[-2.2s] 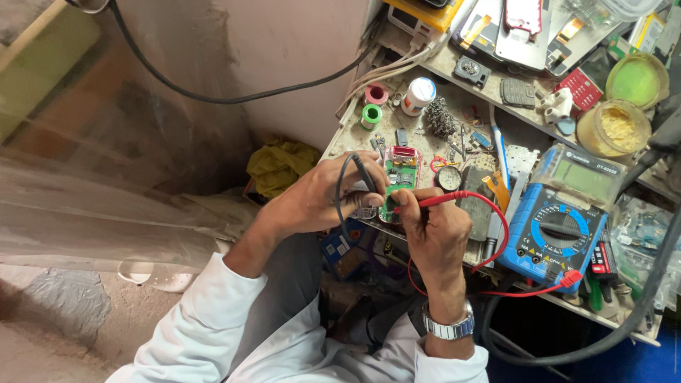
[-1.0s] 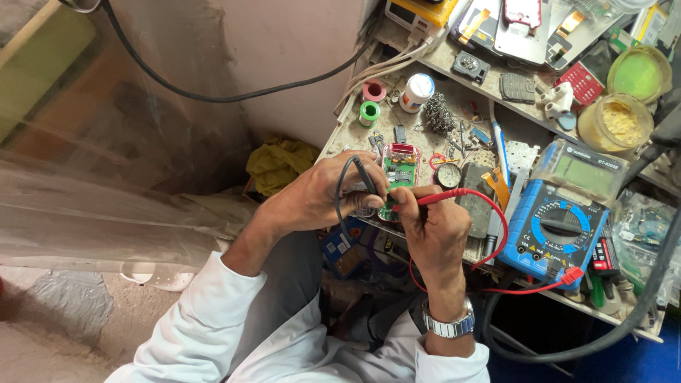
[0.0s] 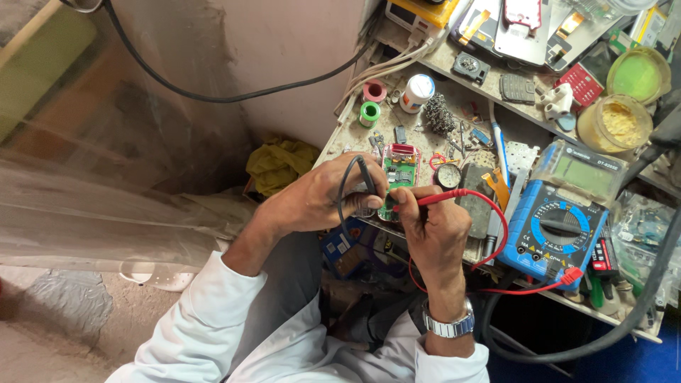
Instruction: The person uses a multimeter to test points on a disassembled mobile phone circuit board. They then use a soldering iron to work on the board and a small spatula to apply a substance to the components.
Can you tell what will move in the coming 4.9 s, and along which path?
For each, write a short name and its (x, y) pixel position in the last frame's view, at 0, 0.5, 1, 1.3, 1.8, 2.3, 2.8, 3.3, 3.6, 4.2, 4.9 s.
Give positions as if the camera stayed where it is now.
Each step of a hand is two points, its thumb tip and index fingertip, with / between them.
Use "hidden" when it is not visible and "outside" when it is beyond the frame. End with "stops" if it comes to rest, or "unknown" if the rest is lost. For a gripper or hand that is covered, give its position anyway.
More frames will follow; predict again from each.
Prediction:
black multimeter probe: (368, 179) (364, 171) (375, 175) (369, 163) stops
red multimeter probe: (431, 199) (432, 195) (435, 192) (436, 189) (435, 187) stops
left hand: (382, 208)/(381, 191) (384, 202)/(381, 184) (389, 207)/(386, 191) (387, 197)/(385, 179) (387, 192)/(386, 174) stops
right hand: (399, 191)/(403, 192) (400, 187)/(404, 189) (404, 183)/(411, 185) (404, 180)/(409, 183) (402, 179)/(408, 181) stops

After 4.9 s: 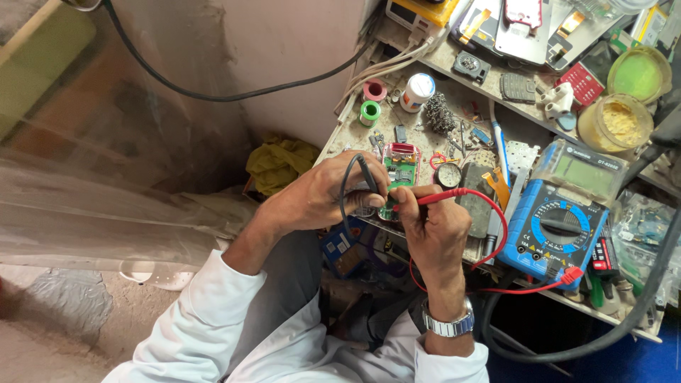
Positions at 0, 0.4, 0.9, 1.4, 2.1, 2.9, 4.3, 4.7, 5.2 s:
black multimeter probe: (368, 176) (367, 178) (367, 179) hidden hidden (363, 178) (361, 180) (351, 163) (355, 167)

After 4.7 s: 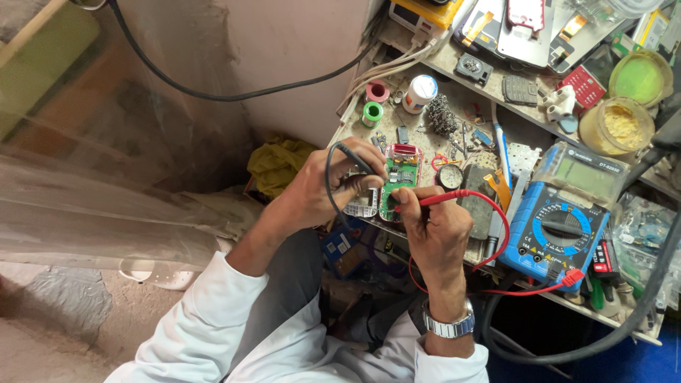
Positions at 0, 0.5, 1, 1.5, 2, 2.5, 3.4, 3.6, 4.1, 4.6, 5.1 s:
red multimeter probe: (433, 199) (431, 199) (430, 195) (429, 183) (430, 185) (429, 186) (428, 188) stops
left hand: (380, 187)/(378, 171) (384, 178)/(379, 167) (380, 185)/(376, 171) (381, 191)/(377, 174) (382, 193)/(378, 177) (381, 196)/(377, 180) (380, 197)/(376, 181) stops
right hand: (401, 190)/(405, 192) (400, 190)/(404, 192) (399, 187)/(402, 189) (398, 174)/(401, 177) (399, 176)/(403, 179) (398, 177)/(402, 179) (397, 180)/(403, 181) stops

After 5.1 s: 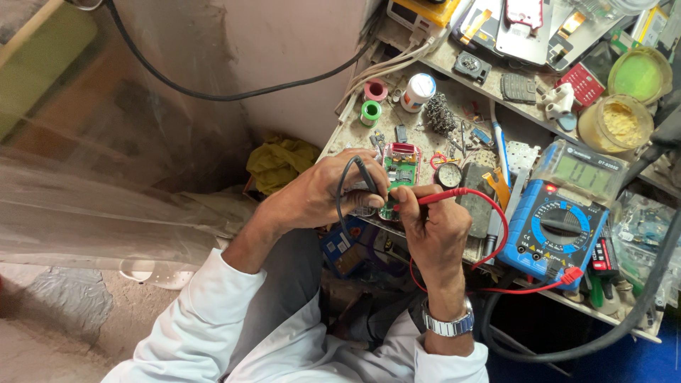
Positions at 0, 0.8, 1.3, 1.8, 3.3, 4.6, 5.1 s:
left hand: (383, 208)/(379, 191) (380, 209)/(377, 192) (380, 210)/(377, 193) (381, 211)/(377, 194) (379, 216)/(375, 199) stops

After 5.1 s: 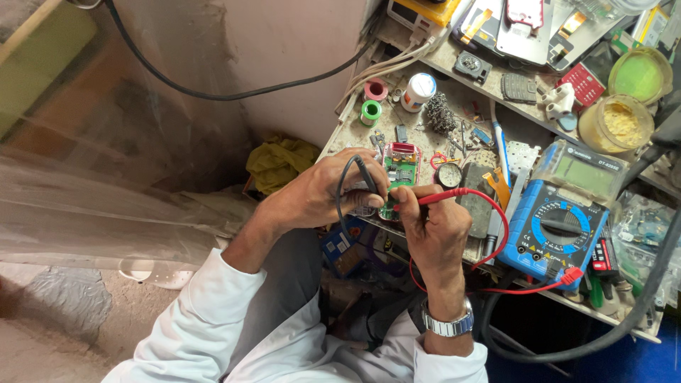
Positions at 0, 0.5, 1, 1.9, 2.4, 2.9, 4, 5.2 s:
black multimeter probe: (367, 177) (367, 179) (366, 180) (335, 176) stops
red multimeter probe: (431, 198) (431, 200) (430, 201) (409, 200) stops
left hand: (382, 208)/(378, 191) (383, 210)/(379, 194) (384, 212)/(380, 195) (351, 212)/(349, 193) stops
right hand: (399, 189)/(404, 191) (399, 191)/(405, 193) (398, 193)/(404, 195) (375, 190)/(380, 193) stops

